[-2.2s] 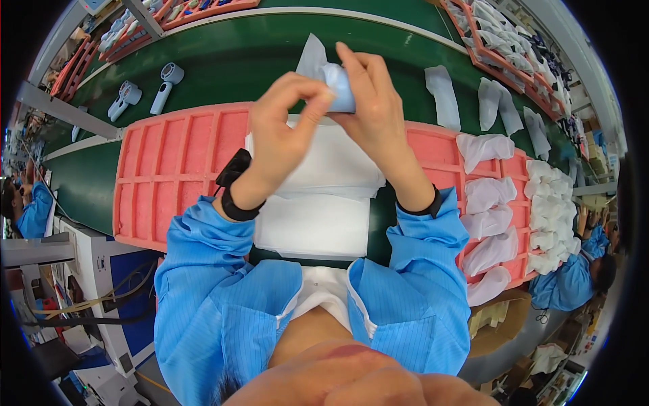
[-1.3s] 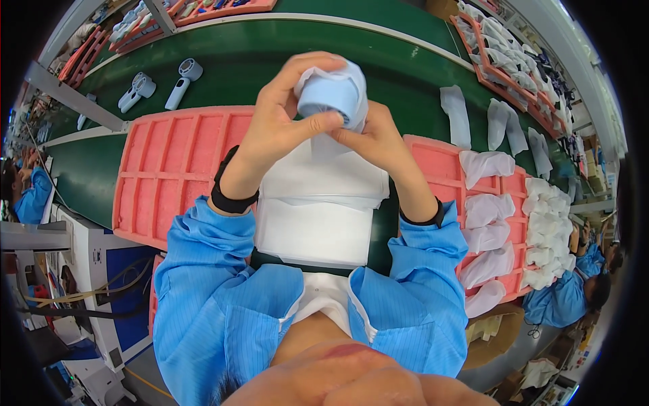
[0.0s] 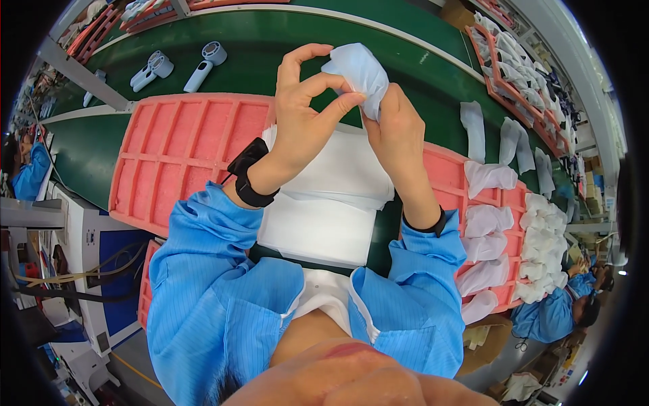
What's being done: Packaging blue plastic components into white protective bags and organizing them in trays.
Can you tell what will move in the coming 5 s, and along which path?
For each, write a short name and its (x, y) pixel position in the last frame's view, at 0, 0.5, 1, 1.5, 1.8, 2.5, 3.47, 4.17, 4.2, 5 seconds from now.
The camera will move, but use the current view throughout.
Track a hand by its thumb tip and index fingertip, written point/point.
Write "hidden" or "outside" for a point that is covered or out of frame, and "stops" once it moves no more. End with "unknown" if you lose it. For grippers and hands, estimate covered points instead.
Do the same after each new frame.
light blue handheld fan: (361, 79) (374, 88) (492, 135) stops
white protective bag: (360, 77) (375, 94) (492, 135) stops
light blue handheld fan: (206, 65) (206, 65) (222, 63) (411, 100) (440, 108) (403, 111) (350, 94) (363, 71) (348, 80) (508, 140)
white protective bag: hidden hidden hidden hidden (342, 157) (342, 102) (344, 81) (361, 69) (347, 78) (508, 140)
light blue handheld fan: (154, 73) (154, 73) (154, 73) (154, 73) (154, 73) (154, 73) (154, 73) (154, 73) (154, 73) (188, 71)
left hand: (354, 96)/(347, 86) (318, 50)/(309, 45) (228, 81)/(216, 71) (365, 124)/(368, 97) (373, 167)/(368, 154) (340, 82)/(339, 84) (354, 108)/(356, 69) (330, 76)/(320, 70) (319, 67)/(309, 63) (221, 62)/(192, 58)
right hand: (367, 106)/(378, 94) (394, 117)/(401, 103) (396, 96)/(407, 73) (385, 106)/(397, 68) (391, 105)/(410, 67) (372, 125)/(389, 74) (343, 121)/(368, 72) (360, 117)/(368, 102) (358, 121)/(364, 105) (404, 93)/(413, 73)

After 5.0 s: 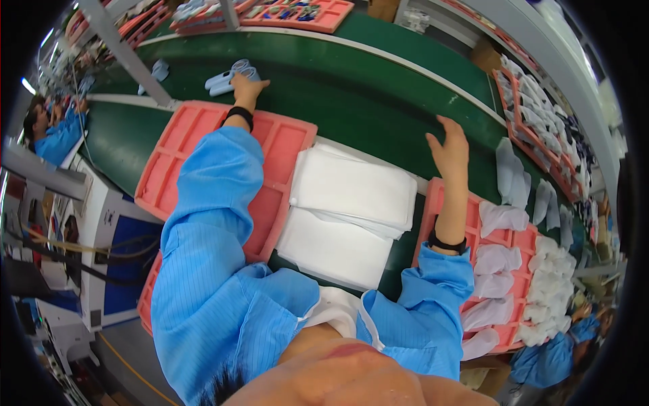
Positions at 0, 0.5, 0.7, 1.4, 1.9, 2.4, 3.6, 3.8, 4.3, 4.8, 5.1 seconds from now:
light blue handheld fan: (237, 81) (381, 120) (422, 129) (466, 143) (428, 145) (465, 151) (413, 135) (422, 131) (401, 129) (409, 118) (393, 122)
white protective bag: hidden hidden (376, 190) (375, 178) (371, 148) (369, 149) (406, 117) (416, 127) (401, 125) (407, 116) (392, 122)
left hand: (270, 79)/(243, 70) (378, 125)/(374, 104) (408, 142)/(401, 116) (392, 162)/(391, 160) (377, 110)/(375, 110) (379, 115)/(376, 116) (401, 163)/(405, 157) (402, 162)/(414, 140) (387, 149)/(393, 107) (394, 134)/(387, 120) (366, 105)/(361, 98)
right hand: (434, 135)/(444, 117) (389, 140)/(404, 112) (404, 140)/(423, 113) (453, 153)/(467, 122) (424, 166)/(429, 126) (470, 178)/(487, 135) (402, 145)/(415, 107) (402, 141)/(425, 106) (382, 157)/(392, 124) (399, 145)/(409, 126) (405, 153)/(411, 138)

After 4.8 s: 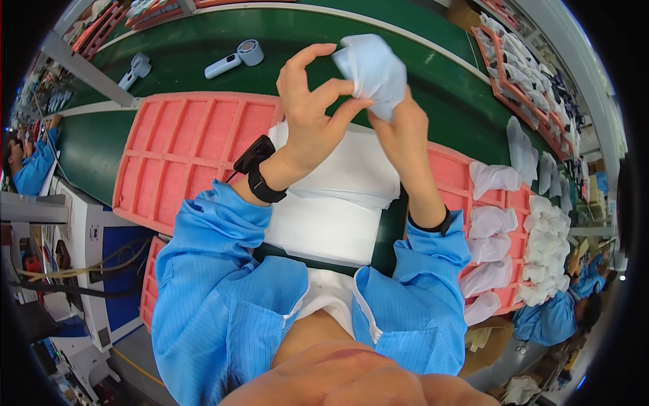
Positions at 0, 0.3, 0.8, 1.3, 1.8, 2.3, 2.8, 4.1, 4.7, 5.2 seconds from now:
light blue handheld fan: (376, 77) (353, 84) (523, 146) stops
white protective bag: (374, 75) (351, 84) (523, 146) stops
light blue handheld fan: (236, 59) (236, 59) (237, 62) (361, 88) (394, 100) (426, 103) (374, 105) (378, 97) (381, 96) (352, 87)
white protective bag: hidden hidden hidden hidden (333, 155) (339, 128) (354, 82) (365, 68) (368, 80) (348, 71)
left hand: (361, 97)/(351, 83) (327, 70)/(320, 63) (279, 60)/(247, 38) (352, 97)/(354, 71) (373, 153)/(371, 143) (352, 92)/(350, 95) (344, 79)/(345, 72) (359, 92)/(355, 86) (372, 120)/(375, 107) (359, 101)/(354, 55)
right hand: (370, 108)/(379, 86) (378, 115)/(382, 98) (413, 94)/(420, 74) (368, 102)/(381, 75) (388, 110)/(400, 85) (429, 125)/(434, 80) (364, 126)/(363, 81) (363, 109)/(376, 68) (362, 110)/(383, 68) (343, 122)/(370, 78)

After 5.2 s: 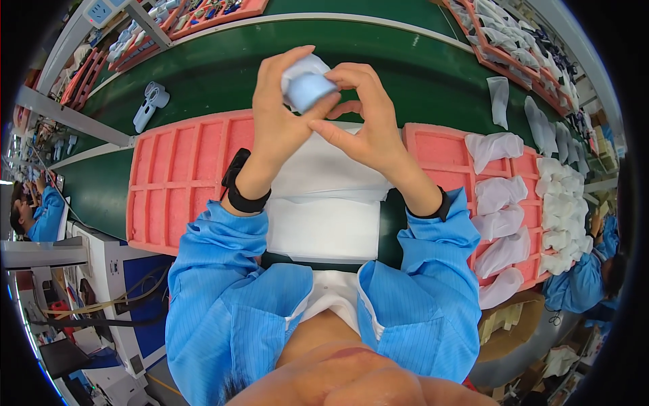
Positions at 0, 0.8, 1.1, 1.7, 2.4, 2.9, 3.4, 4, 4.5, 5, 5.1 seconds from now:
light blue handheld fan: (308, 87) (318, 75) (329, 67) (310, 78) (417, 78) (493, 117) stops
white protective bag: (306, 73) (316, 73) (325, 65) (305, 76) (417, 78) (493, 117) stops
light blue handheld fan: (151, 107) (151, 107) (151, 107) (151, 107) (151, 107) (169, 98) (308, 75) (407, 70) (411, 81) (337, 95) (347, 90)
white protective bag: hidden hidden hidden hidden hidden hidden hidden (326, 154) (320, 132) (307, 81) (328, 68)
left hand: (331, 99)/(312, 55) (324, 97)/(293, 65) (321, 94)/(303, 85) (303, 85)/(289, 83) (284, 64)/(277, 60) (192, 91)/(166, 92) (305, 93)/(302, 60) (361, 149)/(357, 138) (332, 99)/(331, 101) (308, 82)/(310, 74) (329, 99)/(329, 86)
right hand: (317, 123)/(332, 74) (355, 99)/(354, 76) (351, 96)/(361, 77) (326, 108)/(347, 95) (424, 81)/(429, 64) (398, 72)/(402, 52) (348, 92)/(354, 58) (388, 84)/(396, 48) (420, 102)/(421, 59) (339, 114)/(334, 66) (340, 111)/(339, 61)

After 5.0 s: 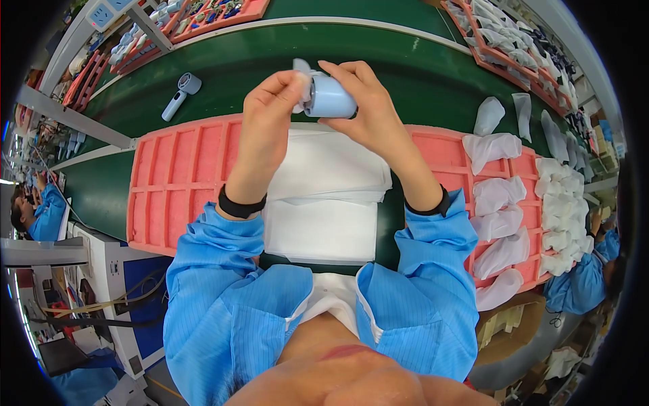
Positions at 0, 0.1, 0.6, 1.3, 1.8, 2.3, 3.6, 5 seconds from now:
light blue handheld fan: (331, 96) (341, 90) (301, 81) (304, 73) (311, 80) (485, 107) stops
white protective bag: (302, 83) (323, 70) (304, 76) (307, 72) (308, 79) (485, 107) stops
light blue handheld fan: (182, 95) (182, 95) (182, 95) (182, 95) (182, 95) (194, 97) (393, 66) (325, 88)
white protective bag: hidden hidden hidden hidden hidden hidden (338, 157) (321, 76)
left hand: (302, 84)/(304, 76) (323, 101)/(324, 88) (325, 105)/(315, 69) (316, 96)/(294, 77) (273, 71)/(266, 69) (225, 64)/(208, 60) (364, 154)/(362, 149) (336, 107)/(320, 66)
right hand: (335, 116)/(328, 68) (336, 112)/(334, 63) (326, 107)/(333, 64) (340, 107)/(346, 85) (344, 103)/(357, 87) (411, 74)/(415, 55) (390, 79)/(404, 45) (330, 110)/(342, 58)

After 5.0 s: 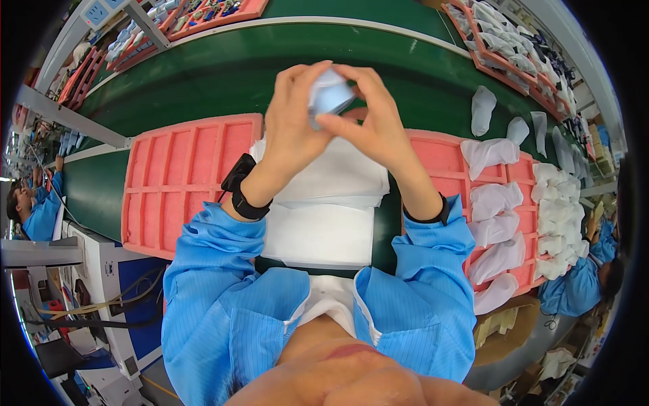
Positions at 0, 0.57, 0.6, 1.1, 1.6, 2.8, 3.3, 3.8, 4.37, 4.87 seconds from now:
light blue handheld fan: (331, 94) (309, 78) (307, 78) (322, 74) (313, 84) (439, 112) stops
white protective bag: (327, 81) (311, 74) (310, 74) (317, 71) (308, 82) (439, 112) stops
left hand: (338, 112)/(323, 69) (317, 94)/(293, 69) (318, 94)/(296, 72) (283, 70)/(278, 70) (264, 63)/(264, 65) (354, 141)/(342, 142) (355, 142)/(343, 144) (358, 142)/(345, 144) (357, 140)/(345, 142) (357, 144)/(343, 147)
right hand: (331, 115)/(346, 61) (344, 109)/(347, 83) (342, 109)/(344, 85) (343, 111)/(346, 89) (346, 116)/(354, 98) (355, 131)/(355, 128) (355, 131)/(355, 129) (359, 131)/(356, 127) (358, 129)/(355, 124) (357, 134)/(353, 128)

